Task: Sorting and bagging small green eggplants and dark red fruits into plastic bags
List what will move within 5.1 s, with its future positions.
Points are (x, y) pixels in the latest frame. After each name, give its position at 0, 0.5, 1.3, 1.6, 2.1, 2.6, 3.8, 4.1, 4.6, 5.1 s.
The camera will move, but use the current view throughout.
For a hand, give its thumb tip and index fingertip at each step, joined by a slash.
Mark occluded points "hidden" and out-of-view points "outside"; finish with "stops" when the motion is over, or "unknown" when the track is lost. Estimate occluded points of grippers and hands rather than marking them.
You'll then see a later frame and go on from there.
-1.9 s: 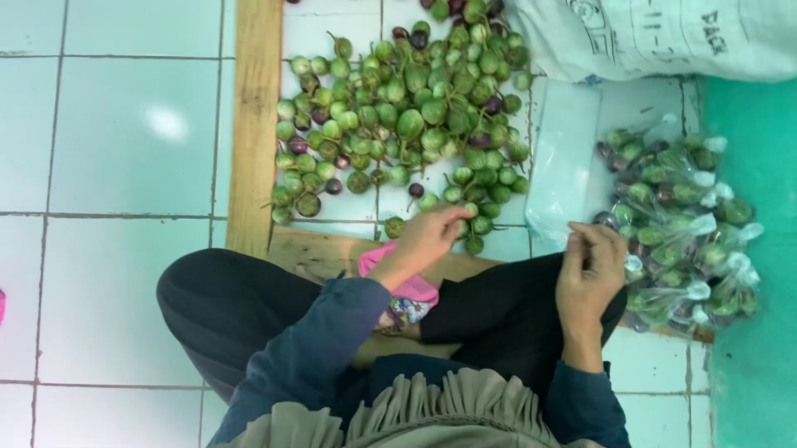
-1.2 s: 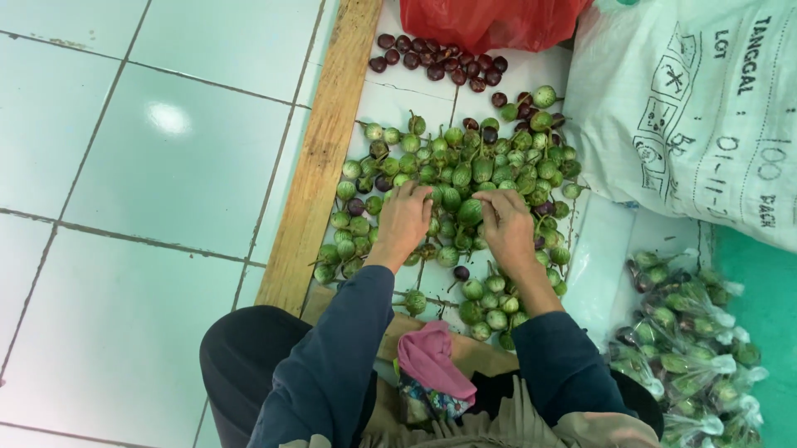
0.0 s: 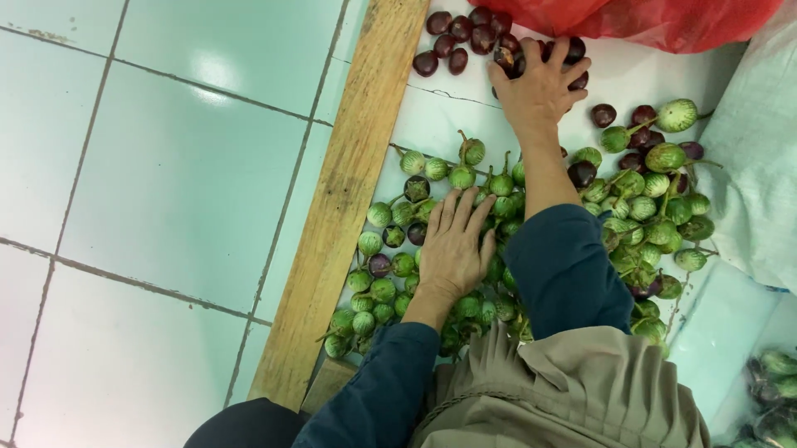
pink patterned cloth: (454, 437) (454, 437) (454, 437) (454, 437) (443, 431) (443, 433) (476, 441) outside (463, 444) outside
handful of dark red fruits: (539, 62) (500, 97) (526, 356) (494, 394) (471, 358) stops
a few dark red fruits: hidden hidden hidden hidden hidden (483, 375) hidden hidden outside outside
left hand: (493, 231)/(492, 197) (486, 233)/(490, 199) (490, 226)/(494, 193) (489, 224)/(496, 195) (486, 229)/(483, 198) (490, 359)/(503, 355) outside/(452, 447) outside outside outside/(487, 446)
right hand: (492, 68)/(524, 42) (478, 106)/(491, 89) (528, 340)/(511, 340) (509, 387)/(484, 381) outside outside outside outside outside outside

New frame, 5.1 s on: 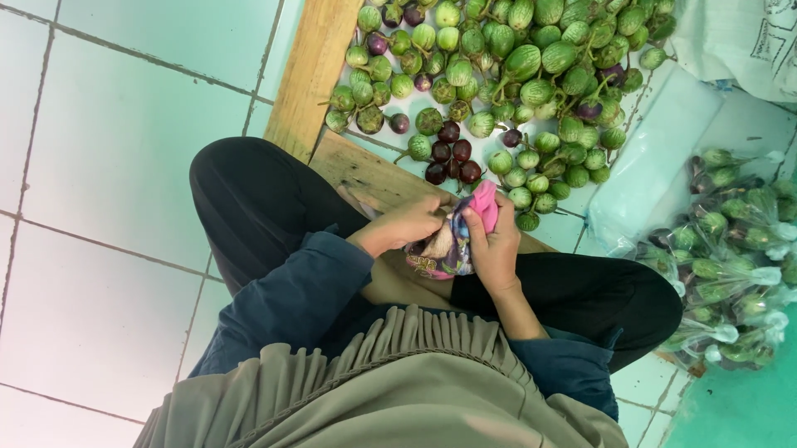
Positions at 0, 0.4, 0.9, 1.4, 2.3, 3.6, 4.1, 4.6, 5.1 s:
a few dark red fruits: (443, 214) (443, 206) (455, 206) (460, 213) (466, 206) (463, 202) (458, 211) stops
left hand: (456, 220)/(463, 207) (450, 218)/(470, 201) (469, 222)/(474, 198) (473, 233)/(480, 194) (465, 207)/(476, 191) (468, 197)/(473, 195) (466, 215)/(470, 215) (462, 215)/(456, 210) (458, 219)/(469, 214)
right hand: (467, 208)/(486, 195) (464, 216)/(483, 200) (487, 202)/(484, 203) (495, 196)/(485, 207) (467, 219)/(483, 192) (474, 212)/(492, 188) (458, 220)/(467, 194) (445, 229)/(465, 198) (482, 215)/(479, 207)

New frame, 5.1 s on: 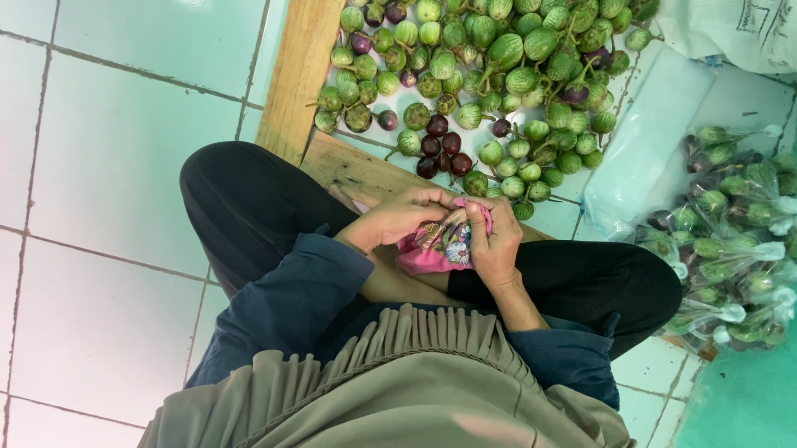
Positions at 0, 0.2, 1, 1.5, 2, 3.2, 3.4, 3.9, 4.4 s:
pink patterned cloth: (445, 239) (444, 234) (433, 232) (435, 231) (433, 239) (451, 222) stops
a few dark red fruits: (446, 205) (446, 205) hidden hidden (451, 188) hidden hidden hidden hidden
left hand: (450, 212)/(460, 207) (452, 217)/(464, 202) (447, 197)/(453, 191) (448, 210)/(454, 195) (443, 197)/(454, 168) (562, 222)/(568, 216) (562, 221)/(563, 212) (599, 205)/(582, 196) (611, 200)/(587, 176)
right hand: (470, 205)/(468, 197) (462, 205)/(474, 186) (434, 219)/(449, 182) (449, 217)/(456, 210) (462, 212)/(461, 202) (596, 219)/(595, 215) (614, 186)/(607, 185) (607, 200)/(605, 187) (625, 202)/(626, 171)

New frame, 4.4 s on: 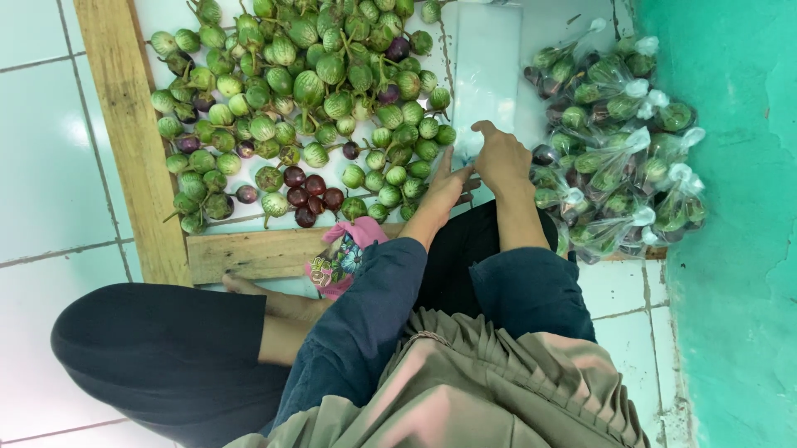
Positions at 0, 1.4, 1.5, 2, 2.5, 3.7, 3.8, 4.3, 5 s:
clear plastic bag: (486, 87) (486, 94) (486, 94) (538, 137) (548, 84) (494, 126) (496, 117) (467, 124) (315, 197)
left hand: (471, 164)/(450, 149) (483, 172)/(466, 148) (485, 170)/(469, 143) (478, 176)/(477, 151) (463, 184)/(469, 165) (397, 199)/(399, 179) (388, 205)/(389, 183) (374, 197)/(387, 188) (276, 180)/(290, 178)
right hand: (490, 157)/(478, 129) (496, 164)/(490, 163) (495, 161)/(490, 159) (587, 103)/(585, 94) (556, 71)/(547, 69) (508, 131)/(507, 117) (516, 134)/(524, 108) (443, 164)/(442, 161) (329, 288)/(331, 282)

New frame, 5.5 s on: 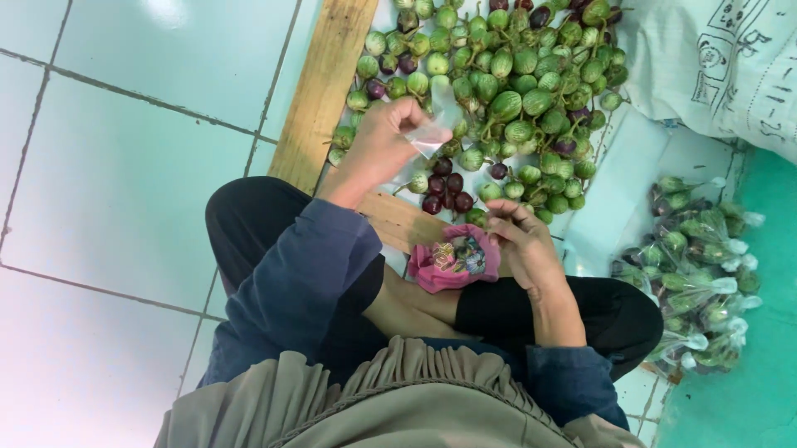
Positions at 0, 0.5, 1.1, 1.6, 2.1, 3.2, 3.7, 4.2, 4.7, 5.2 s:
a few dark red fruits: hidden (498, 186) (513, 188) (532, 171) (490, 165) (484, 158) hidden hidden hidden hidden
clear plastic bag: (433, 122) (456, 180) (466, 173) (482, 173) (463, 177) (450, 187) (441, 164) (444, 149) (457, 118) (452, 87)
left hand: (444, 134)/(429, 138) (448, 187)/(439, 189) (478, 186)/(458, 180) (469, 187)/(456, 181) (471, 192)/(453, 188) (481, 157)/(489, 171) (452, 120)/(473, 130) (447, 146)/(450, 119) (444, 113)/(442, 113) (424, 109)/(422, 98)
right hand: (490, 223)/(489, 204) (468, 181)/(474, 174) (477, 175)/(482, 185) (512, 180)/(515, 161) (488, 180)/(486, 141) (483, 157)/(482, 137) (470, 162)/(476, 145) (466, 151)/(469, 148) (507, 173)/(507, 158) (467, 250)/(473, 220)

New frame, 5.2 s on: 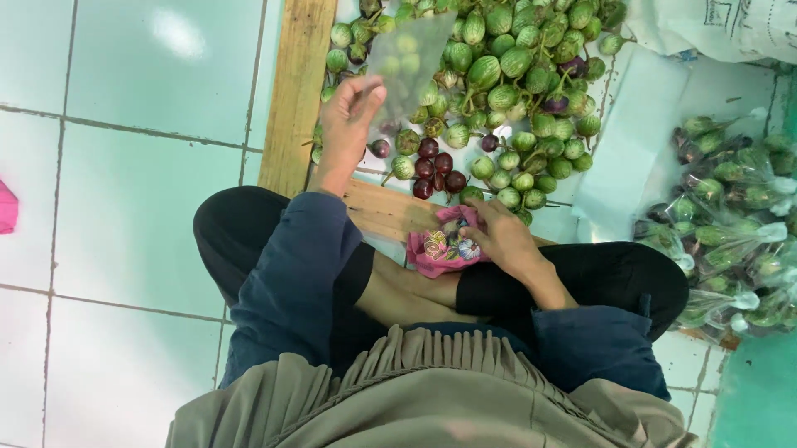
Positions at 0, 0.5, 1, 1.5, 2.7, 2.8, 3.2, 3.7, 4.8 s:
pink patterned cloth: (446, 244) (456, 246) (464, 256) (458, 258) (455, 257) (455, 254) (451, 243) (448, 248) (451, 219)
clear plastic bag: (405, 65) (405, 61) (398, 83) stops
small green eggplant: (499, 179) (499, 179) (497, 180) (495, 169) (441, 235) (433, 224) stops
left hand: (382, 92)/(381, 82) (382, 109)/(388, 101) (478, 179)/(503, 170) (504, 183)/(495, 162) (448, 227)/(443, 225) (437, 211)/(432, 211) (443, 218)/(444, 216) (444, 214)/(445, 214) (443, 212)/(444, 231)
right hand: (463, 230)/(467, 198) (480, 234)/(481, 231) (475, 243)/(467, 226) (467, 258)/(478, 255) (445, 244)/(452, 227) (453, 237)/(459, 225) (447, 247)/(448, 218) (447, 236)/(457, 235) (447, 240)/(455, 207)

